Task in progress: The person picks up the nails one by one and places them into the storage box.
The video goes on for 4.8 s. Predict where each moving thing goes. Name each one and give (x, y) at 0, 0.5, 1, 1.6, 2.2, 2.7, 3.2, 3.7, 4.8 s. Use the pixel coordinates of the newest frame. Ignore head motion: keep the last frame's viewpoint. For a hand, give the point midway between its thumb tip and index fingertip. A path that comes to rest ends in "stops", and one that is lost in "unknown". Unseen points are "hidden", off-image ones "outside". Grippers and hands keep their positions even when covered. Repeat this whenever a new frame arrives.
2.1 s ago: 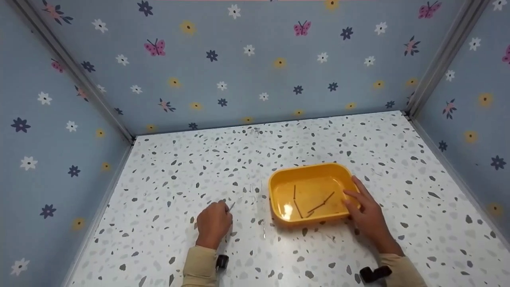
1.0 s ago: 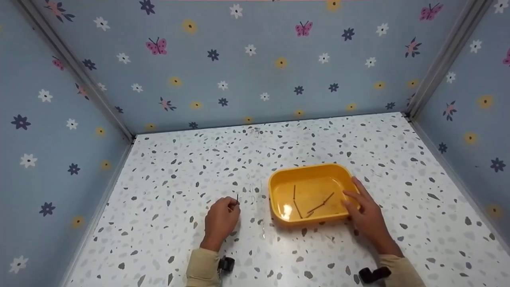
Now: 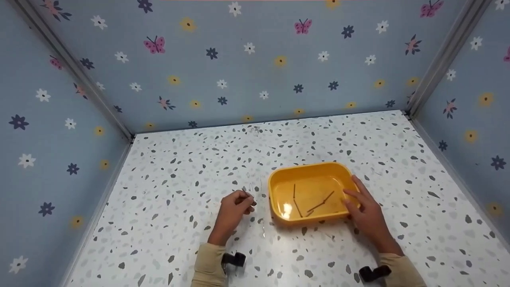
thin dark metal nail: (248, 195) (259, 187) (275, 186) (297, 188) (304, 192) (316, 212) stops
left hand: (248, 195) (259, 188) (273, 186) (293, 189) (299, 191) (293, 182) (277, 178) (266, 179) (223, 201)

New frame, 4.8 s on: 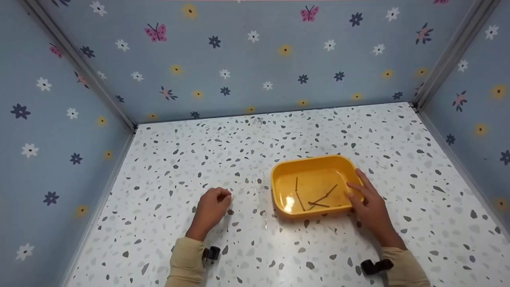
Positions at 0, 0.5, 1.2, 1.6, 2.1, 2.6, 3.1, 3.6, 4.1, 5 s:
thin dark metal nail: (229, 206) (229, 206) (228, 205) (233, 208) (228, 205) (227, 204) (227, 200) (231, 199) (247, 198) (263, 188)
left hand: (225, 192) (221, 211) (219, 206) (218, 209) (214, 205) (216, 202) (220, 203) (225, 203) (241, 201) (258, 190)

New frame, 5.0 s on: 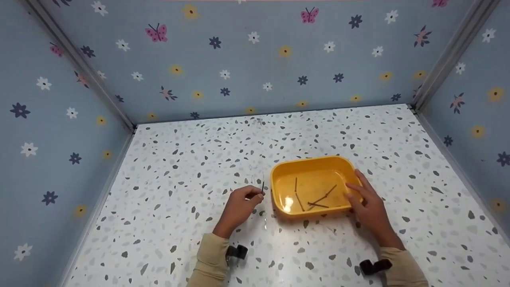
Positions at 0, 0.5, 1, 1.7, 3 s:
thin dark metal nail: (262, 188) (275, 183) (279, 182) (284, 182) (285, 199)
left hand: (258, 191) (270, 187) (274, 185) (277, 186) (245, 209)

